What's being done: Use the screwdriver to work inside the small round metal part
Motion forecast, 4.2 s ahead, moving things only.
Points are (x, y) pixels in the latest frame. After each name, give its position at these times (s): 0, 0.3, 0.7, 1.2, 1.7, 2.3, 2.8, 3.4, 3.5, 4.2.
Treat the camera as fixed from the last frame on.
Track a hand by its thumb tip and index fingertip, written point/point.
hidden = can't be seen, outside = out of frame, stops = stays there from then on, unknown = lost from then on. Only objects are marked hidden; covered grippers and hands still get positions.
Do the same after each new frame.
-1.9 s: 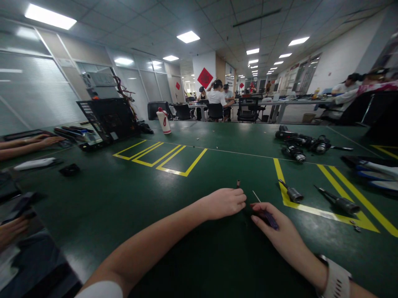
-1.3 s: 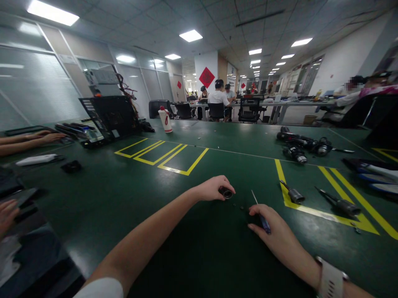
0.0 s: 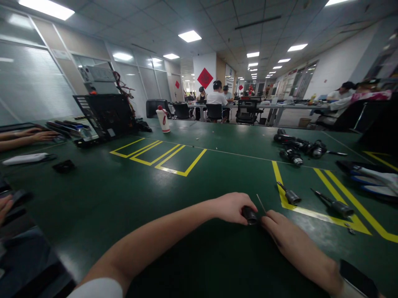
purple-handled screwdriver: (265, 211) (311, 226) (337, 233) (346, 247) (297, 223) (258, 220) (261, 221) (263, 219) (260, 223) (262, 220)
round metal socket with shaft: (249, 215) (299, 240) (329, 244) (284, 185) stops
round metal socket with shaft: (290, 195) (290, 195) (290, 195) (262, 198) (234, 200) (230, 202) stops
left hand: (249, 225)/(258, 212) (298, 251)/(304, 234) (332, 256)/(337, 238) (291, 204)/(295, 198) (240, 212)/(242, 199) (241, 211)/(235, 206) stops
right hand: (270, 230)/(261, 231) (314, 249)/(300, 241) (336, 248)/(320, 239) (332, 247)/(318, 234) (313, 230)/(303, 224) (246, 216)/(246, 222) (248, 219)/(245, 223) (250, 214)/(247, 219) (247, 219)/(245, 224) (248, 213)/(245, 218)

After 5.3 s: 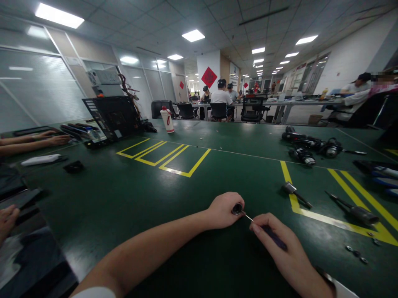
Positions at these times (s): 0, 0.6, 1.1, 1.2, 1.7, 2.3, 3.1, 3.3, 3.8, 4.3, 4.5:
purple-handled screwdriver: (267, 231) (269, 229) (263, 215) (265, 217) (265, 216) (269, 235) (269, 229) (267, 225) (268, 226) (273, 229) (274, 228)
round metal socket with shaft: (238, 209) (237, 207) (236, 207) (236, 207) (236, 207) (239, 212) (236, 207) (236, 206) (234, 203) (232, 200) (231, 198)
left hand: (245, 216)/(242, 211) (244, 214)/(242, 212) (246, 215)/(242, 210) (246, 216)/(242, 210) (247, 216)/(242, 210) (246, 219)/(244, 213) (245, 213)/(241, 210) (246, 214)/(241, 210) (248, 213)/(240, 207) (248, 208)/(239, 203) (246, 206)/(238, 201)
right hand: (254, 227)/(251, 233) (255, 223)/(252, 229) (260, 211)/(257, 218) (260, 213)/(256, 219) (261, 211)/(257, 219) (256, 229)/(255, 237) (255, 224)/(253, 231) (256, 220)/(251, 227) (258, 222)/(252, 227) (264, 222)/(258, 227) (265, 222)/(259, 225)

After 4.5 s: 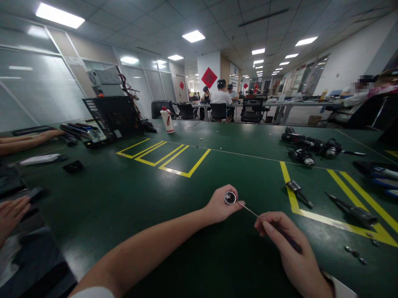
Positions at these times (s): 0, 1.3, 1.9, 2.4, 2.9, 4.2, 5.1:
purple-handled screwdriver: (274, 228) (267, 277) hidden hidden (310, 200) (276, 216) hidden
round metal socket with shaft: (230, 198) (360, 262) (362, 267) (340, 251) stops
round metal socket with long shaft: (358, 214) (358, 214) (358, 214) (352, 205) (303, 209) (259, 214) (255, 214)
left hand: (246, 206)/(237, 201) (383, 291)/(358, 261) outside/(377, 255) (307, 277)/(305, 247) (265, 240)/(266, 220) (256, 238)/(261, 234) (252, 241)/(262, 237)
right hand: (265, 222)/(258, 225) (263, 294)/outside unknown

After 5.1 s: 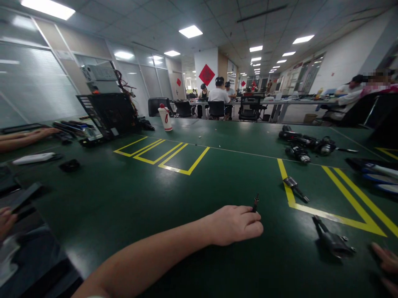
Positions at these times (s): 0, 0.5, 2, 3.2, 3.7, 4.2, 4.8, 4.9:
purple-handled screwdriver: hidden hidden (282, 215) (283, 277) hidden hidden (279, 210) (277, 210)
round metal socket with long shaft: (255, 209) (238, 193) (246, 224) (238, 229) (236, 231) (233, 228) (235, 225) (235, 225)
left hand: (252, 234)/(261, 230) (240, 201)/(230, 187) (244, 228)/(242, 214) (243, 235)/(238, 219) (240, 236)/(237, 221) (239, 232)/(234, 219) (236, 225)/(235, 215) (236, 225)/(235, 215)

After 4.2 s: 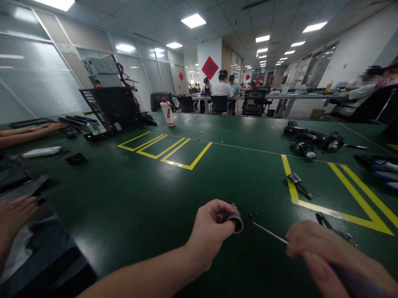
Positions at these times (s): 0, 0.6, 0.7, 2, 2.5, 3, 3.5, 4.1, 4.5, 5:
purple-handled screwdriver: hidden (281, 205) (279, 206) (285, 257) hidden hidden hidden (282, 204) (281, 207) (296, 251)
round metal socket with long shaft: (234, 222) (236, 219) (237, 219) (240, 219) (238, 227) (238, 227) (235, 223) (237, 217) (241, 214) (243, 219)
left hand: (240, 225)/(236, 213) (237, 219)/(236, 209) (237, 219)/(236, 209) (243, 224)/(240, 209) (242, 226)/(242, 217) (243, 226)/(242, 218) (239, 222)/(240, 215) (241, 224)/(240, 207) (244, 222)/(240, 205) (246, 225)/(243, 207)

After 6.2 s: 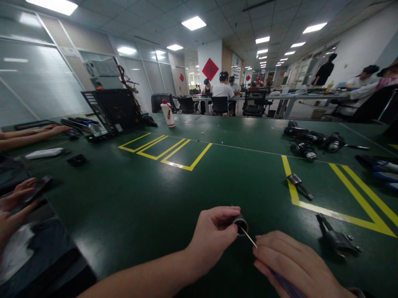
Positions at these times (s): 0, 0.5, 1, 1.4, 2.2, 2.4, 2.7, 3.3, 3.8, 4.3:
purple-handled screwdriver: (272, 272) (266, 271) (267, 270) (267, 270) (311, 222) (298, 205) (293, 206) (281, 219) (272, 207) (273, 208)
round metal socket with long shaft: (239, 226) (236, 226) (236, 226) (236, 226) (228, 184) (235, 178) (244, 185) (247, 197) stops
left hand: (240, 229)/(243, 214) (237, 226)/(240, 218) (236, 225)/(241, 216) (237, 225)/(240, 217) (233, 199)/(230, 176) (244, 187)/(240, 171) (259, 194)/(249, 183) (256, 204)/(251, 201) stops
right hand: (261, 262)/(254, 263) (262, 268)/(251, 269) (264, 269)/(253, 266) (262, 267)/(251, 264) (290, 221)/(282, 214) (288, 202)/(284, 197) (292, 192)/(284, 201) (269, 216)/(266, 215) (274, 204)/(268, 207) (270, 208)/(264, 207)

